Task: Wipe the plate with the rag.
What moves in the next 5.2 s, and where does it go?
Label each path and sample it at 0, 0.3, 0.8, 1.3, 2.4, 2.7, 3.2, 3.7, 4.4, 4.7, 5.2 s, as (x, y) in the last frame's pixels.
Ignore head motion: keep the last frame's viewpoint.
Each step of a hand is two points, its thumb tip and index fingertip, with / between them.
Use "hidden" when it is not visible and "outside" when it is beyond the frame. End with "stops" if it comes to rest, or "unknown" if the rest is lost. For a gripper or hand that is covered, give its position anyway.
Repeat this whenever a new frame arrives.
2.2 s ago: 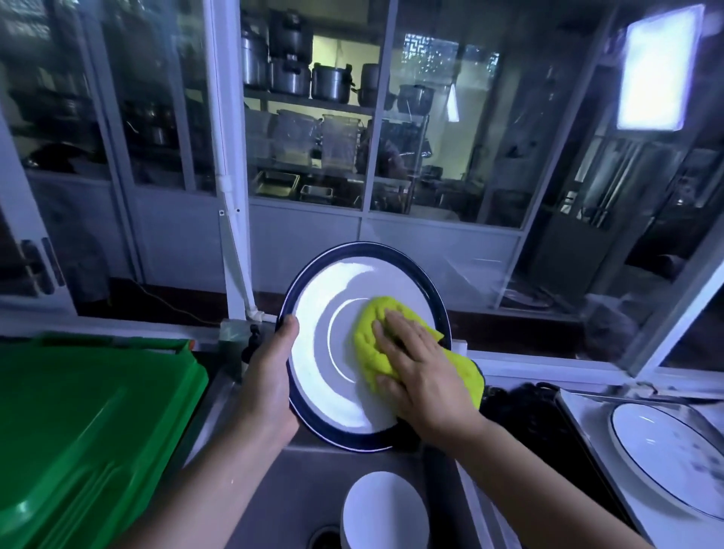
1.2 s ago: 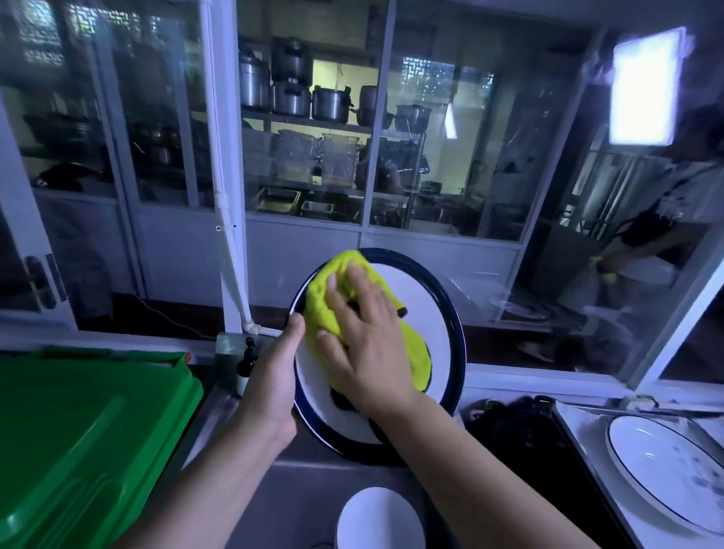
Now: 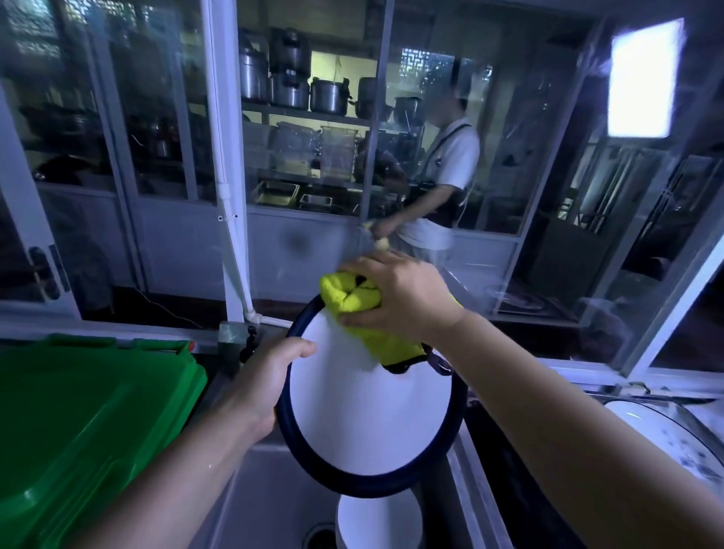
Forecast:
white plate with dark blue rim: (370, 391) (347, 369) (370, 389) (351, 356) (362, 296) (373, 333) (380, 354) (373, 303) (386, 328) (383, 324) (393, 337)
yellow-green rag: (376, 319) (413, 332) (388, 315) (423, 344) (431, 336) (451, 309) (446, 302) (434, 346) (415, 333) (372, 365) (392, 331)
left hand: (320, 349)/(330, 361) (293, 339)/(308, 346) (321, 340)/(337, 345) (295, 334)/(309, 333) (272, 279)/(291, 306) (317, 275)/(317, 285) (338, 273)/(301, 307) (293, 290)/(304, 326) (321, 303)/(307, 345) (312, 291)/(322, 315) (330, 300)/(309, 342)
right hand: (341, 318)/(339, 264) (388, 306)/(404, 297) (353, 313)/(349, 277) (404, 317)/(413, 312) (438, 295)/(443, 295) (430, 277)/(443, 268) (410, 278)/(421, 256) (441, 311)/(441, 317) (393, 318)/(424, 287) (336, 367)/(340, 299) (358, 332)/(370, 267)

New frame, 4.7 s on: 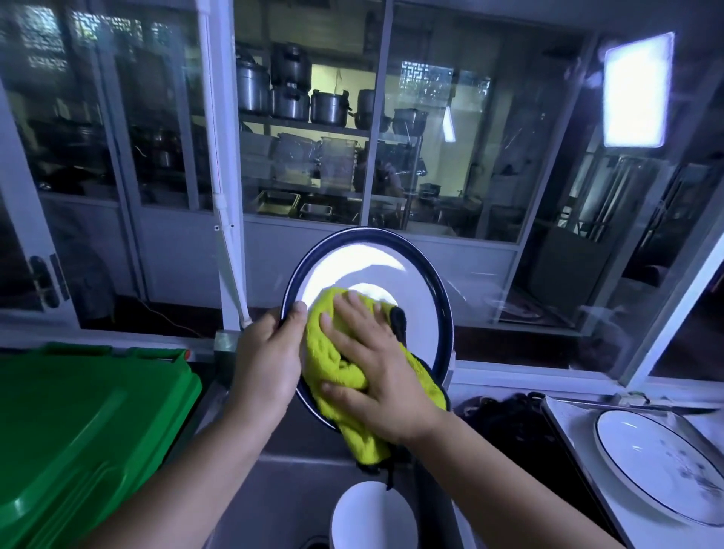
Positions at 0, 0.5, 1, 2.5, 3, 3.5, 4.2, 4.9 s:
white plate with dark blue rim: (368, 333) (377, 346) (356, 328) (351, 308) (337, 315) (345, 310) (350, 315) (360, 334)
yellow-green rag: (356, 374) (377, 339) (395, 321) (430, 352) (387, 370) (376, 397) (384, 334) (382, 314)
left hand: (297, 300)/(308, 323) (315, 309)/(295, 351) (287, 303)/(281, 336) (288, 305)/(265, 293) (328, 273)/(324, 294) (303, 283)/(299, 284) (321, 300)/(320, 281) (343, 326)/(342, 299)
right hand: (320, 375)/(325, 308) (343, 340)/(357, 277) (368, 304)/(384, 250) (420, 319)/(437, 319) (358, 348)/(365, 315) (358, 390)/(352, 363) (357, 328)/(359, 299) (359, 301)/(354, 280)

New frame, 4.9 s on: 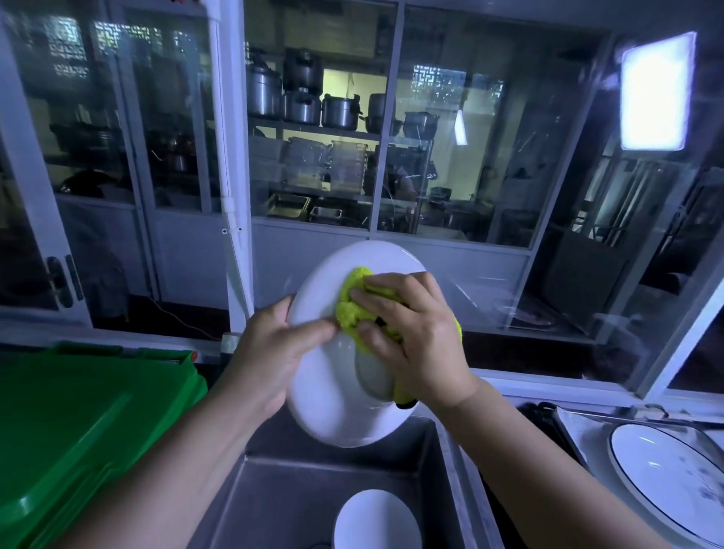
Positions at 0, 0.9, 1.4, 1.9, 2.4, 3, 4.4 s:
white plate with dark blue rim: (360, 343) (356, 314) (352, 314) (358, 355) (350, 344) (358, 365) (420, 388)
yellow-green rag: (382, 323) (369, 376) (393, 401) (442, 327) (433, 322) (435, 341) (500, 358)
left hand: (342, 334)/(343, 306) (331, 305)/(325, 295) (304, 300)/(308, 290) (331, 345)/(330, 314) (341, 333)/(338, 305) (371, 329)/(357, 312) (409, 361)/(410, 344)
right hand: (359, 309)/(355, 287) (345, 353)/(343, 330) (394, 398)/(386, 362) (429, 280)/(426, 252) (413, 275)/(415, 265) (398, 321)/(423, 312) (471, 319)/(479, 318)

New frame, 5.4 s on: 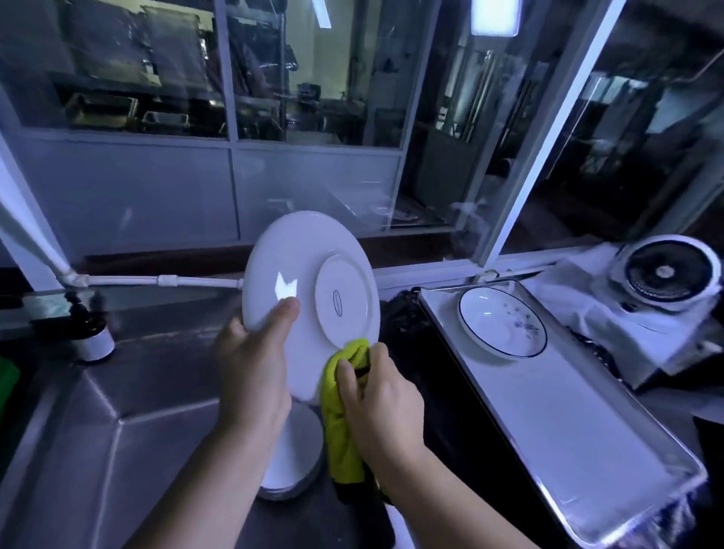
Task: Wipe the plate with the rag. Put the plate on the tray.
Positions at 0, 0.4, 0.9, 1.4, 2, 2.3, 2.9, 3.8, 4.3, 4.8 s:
white plate with dark blue rim: (311, 308) (413, 321) (513, 278) (504, 305) (502, 319) (495, 323) (481, 316) stops
yellow-green rag: (344, 413) (456, 342) (593, 353) (609, 372) (586, 386) (578, 391) (567, 382) (389, 394) (310, 443) (314, 441)
left hand: (291, 297)/(279, 287) (415, 306)/(409, 297) (544, 282)/(529, 289) (512, 326)/(526, 324) (531, 326)/(525, 336) (528, 364)/(520, 343) (530, 368)/(520, 337) (264, 449)/(266, 444) (242, 461)/(239, 477) (241, 465)/(241, 477)
right hand: (341, 360)/(366, 374) (446, 303)/(459, 311) (583, 322)/(599, 332) (601, 342)/(614, 356) (571, 358)/(588, 371) (564, 366)/(581, 378) (551, 355)/(570, 367) (370, 362)/(385, 368) (300, 411)/(314, 419) (305, 411)/(320, 419)

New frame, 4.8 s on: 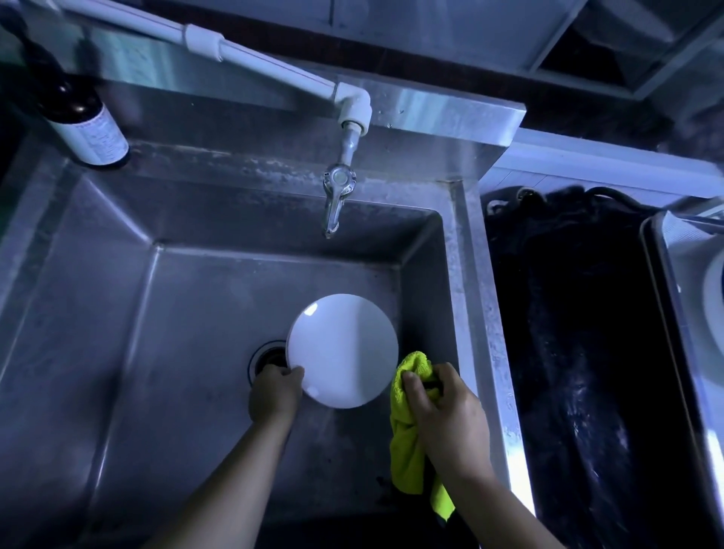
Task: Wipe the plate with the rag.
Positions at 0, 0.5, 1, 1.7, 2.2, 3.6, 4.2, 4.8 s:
yellow-green rag: (412, 430) (422, 437) (433, 404) hidden hidden hidden hidden hidden
plain white plate: (342, 350) (345, 349) (260, 338) hidden hidden hidden hidden hidden
left hand: (294, 371)/(291, 390) (301, 345)/(307, 353) (164, 355)/(174, 401) unknown
right hand: (407, 372)/(428, 395) (419, 372)/(442, 402) (406, 361)/(428, 347) unknown

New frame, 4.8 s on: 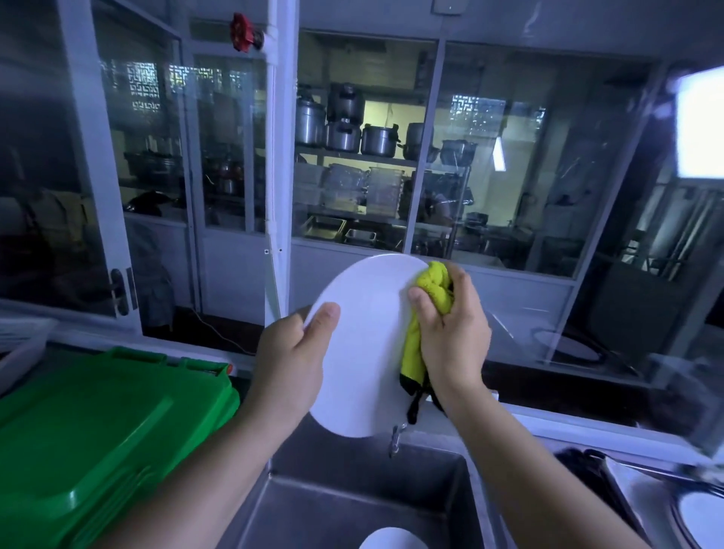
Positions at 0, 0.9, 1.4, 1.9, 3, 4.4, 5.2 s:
yellow-green rag: (423, 328) (430, 322) (442, 319) (383, 377) (431, 330) (410, 398) (396, 386)
plain white plate: (371, 345) (388, 365) (372, 337) (358, 316) (378, 351) (371, 326) (358, 332)
left hand: (330, 304)/(311, 349) (352, 310)/(354, 345) (323, 295)/(345, 323) (286, 272)/(318, 294) (333, 301)/(337, 344) (337, 305)/(343, 315) (317, 295)/(327, 307)
right hand: (414, 286)/(438, 265) (387, 290)/(407, 248) (395, 302)/(422, 262) (336, 406)/(329, 359) (377, 317)/(386, 270) (386, 383)/(382, 359) (371, 394)/(356, 354)

